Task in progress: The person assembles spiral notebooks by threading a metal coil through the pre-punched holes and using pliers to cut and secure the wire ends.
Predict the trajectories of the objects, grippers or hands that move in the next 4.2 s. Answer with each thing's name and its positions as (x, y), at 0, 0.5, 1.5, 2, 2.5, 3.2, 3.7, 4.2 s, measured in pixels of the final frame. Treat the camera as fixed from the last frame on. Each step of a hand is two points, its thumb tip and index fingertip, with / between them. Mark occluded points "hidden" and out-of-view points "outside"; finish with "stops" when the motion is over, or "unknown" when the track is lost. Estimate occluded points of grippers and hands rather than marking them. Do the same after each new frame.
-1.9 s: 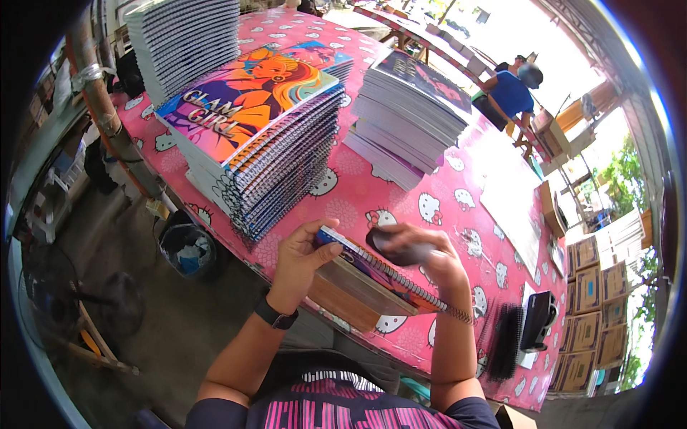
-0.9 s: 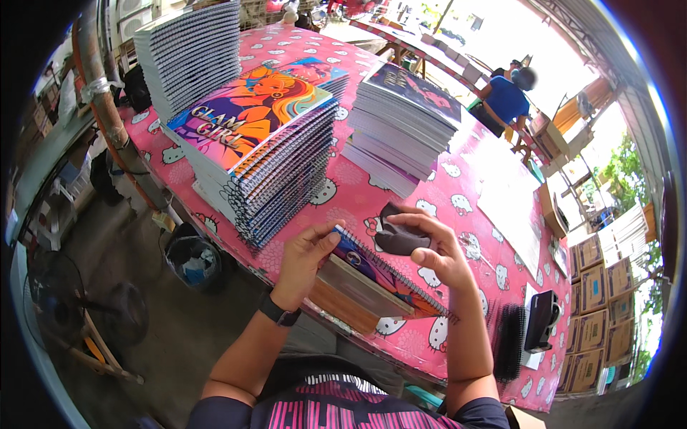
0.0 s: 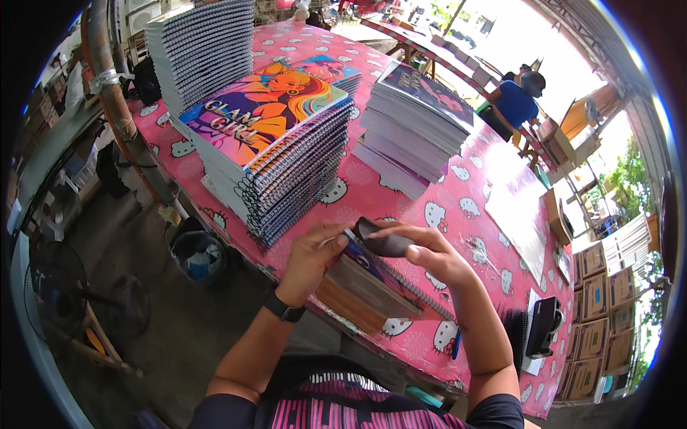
Glam Girl spiral notebook: (395, 281) (409, 286) (459, 233) (259, 112) (268, 107) stops
dark rubber pad: (383, 239) (400, 239) (411, 283) (411, 283) (411, 283) (444, 290) hidden hidden
wooden slotted notebook stand: (363, 295) (363, 295) (363, 295) (363, 295) (363, 295) (421, 254) (454, 235) (454, 235)
blue-handled cutting pliers: (456, 343) (456, 343) (456, 343) (456, 343) (456, 343) (456, 343) (456, 343) (475, 337)
left hand: (346, 241)/(352, 223) (368, 247)/(374, 233) (376, 260)/(339, 191) (196, 101)/(193, 101) (172, 116)/(194, 103) (217, 196)/(217, 175) (223, 197)/(222, 175) (222, 196)/(222, 182)
right hand: (406, 253)/(375, 235) (409, 252)/(414, 218) (585, 207)/(575, 177) (341, 84)/(342, 82) (346, 111)/(372, 90) (370, 268)/(371, 252) (453, 314)/(474, 301) (438, 337)/(440, 321)

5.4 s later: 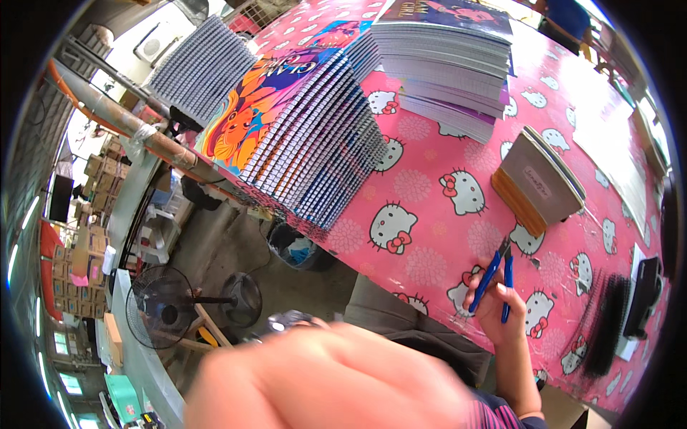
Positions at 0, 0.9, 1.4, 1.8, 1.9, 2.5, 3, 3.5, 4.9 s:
blue-handled cutting pliers: (498, 273) (507, 235) (517, 209) (417, 248) (374, 268) (277, 291) (283, 218) (273, 268) (285, 202)
left hand: outside (560, 173)/(540, 171) (581, 169)/(582, 155) outside outside (233, 258)/(202, 240) (234, 203)/(204, 194) (329, 243)/(328, 229) (255, 198)/(239, 184)
right hand: (502, 288)/(481, 261) (505, 300)/(468, 271) (513, 286)/(481, 267) (479, 288)/(465, 255) (467, 285)/(458, 248) (375, 241)/(381, 201) (334, 207)/(332, 175) (339, 263)/(331, 201) (317, 197)/(326, 172)

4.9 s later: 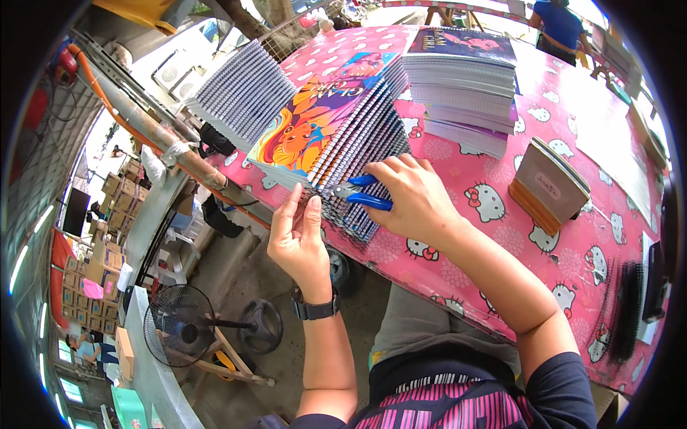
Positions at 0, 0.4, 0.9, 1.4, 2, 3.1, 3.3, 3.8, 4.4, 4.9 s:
blue-handled cutting pliers: (360, 191) (362, 193) (368, 199) (366, 201) (365, 205) (377, 212) (368, 216) (377, 215) (378, 220) (372, 226)
bunch of black wire offcuts: hidden hidden (294, 211) (308, 209) (327, 206) (324, 208) (326, 209) (335, 226) hidden hidden
left hand: (315, 199)/(300, 186) (318, 202)/(302, 188) (293, 210)/(285, 199) (317, 205)/(323, 200) (302, 200)/(322, 205) (298, 199)/(318, 202) (297, 199)/(318, 201) (309, 221)/(330, 218) (319, 216)/(334, 222) (316, 216)/(332, 218)
right hand: (371, 199)/(380, 177) (373, 203)/(381, 180) (382, 212)/(382, 184) (382, 215)/(382, 188) (379, 217)/(387, 194) (390, 227)/(390, 204) (387, 226)/(388, 206) (392, 229)/(390, 204) (389, 229)/(393, 206) (387, 235)/(390, 213)

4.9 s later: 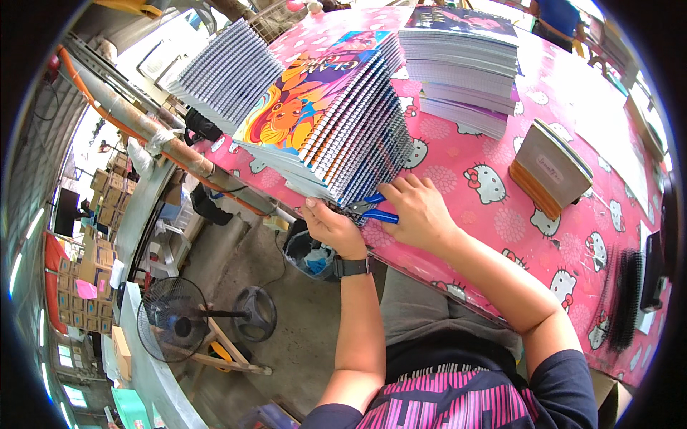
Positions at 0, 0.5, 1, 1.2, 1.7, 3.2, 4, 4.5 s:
blue-handled cutting pliers: (368, 208) (371, 213) (376, 214) (388, 209) (426, 192) (383, 215) stops
left hand: (308, 199)/(325, 201) (307, 198)/(324, 200) (308, 198)/(325, 205) (301, 201)/(321, 206) (247, 238)/(252, 227) (353, 223)/(344, 214) stops
right hand: (385, 217)/(388, 194) (389, 226)/(392, 204) (394, 225)/(396, 205) (400, 221)/(404, 205) (416, 206)/(421, 192) (399, 226)/(399, 206) (402, 224)/(403, 207) (398, 227)/(403, 211)

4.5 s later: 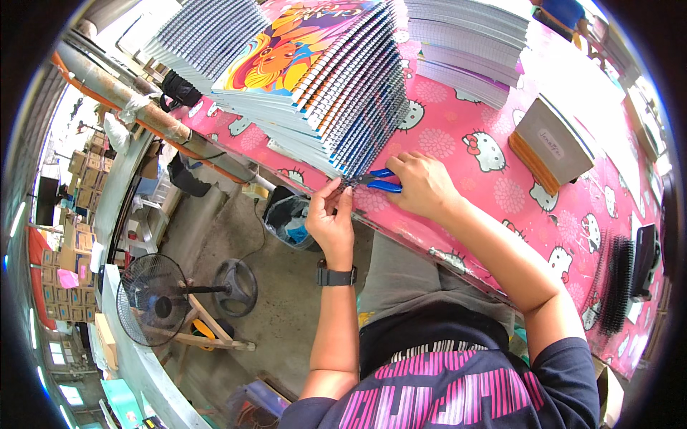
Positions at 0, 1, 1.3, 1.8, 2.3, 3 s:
blue-handled cutting pliers: (375, 179) (375, 182) (375, 184) (374, 185) (429, 179) (412, 142)
bunch of black wire offcuts: (335, 198) (336, 200) (337, 198) (344, 205) (257, 205) hidden
left hand: (347, 190)/(337, 180) (348, 192)/(337, 185) (349, 192)/(337, 186) (354, 198)/(344, 193) (266, 200)/(254, 197) (225, 131)/(213, 122)
right hand: (390, 192)/(397, 174) (396, 195)/(399, 171) (392, 195)/(397, 176) (395, 194)/(395, 175) (437, 188)/(435, 164) (416, 165)/(411, 135)

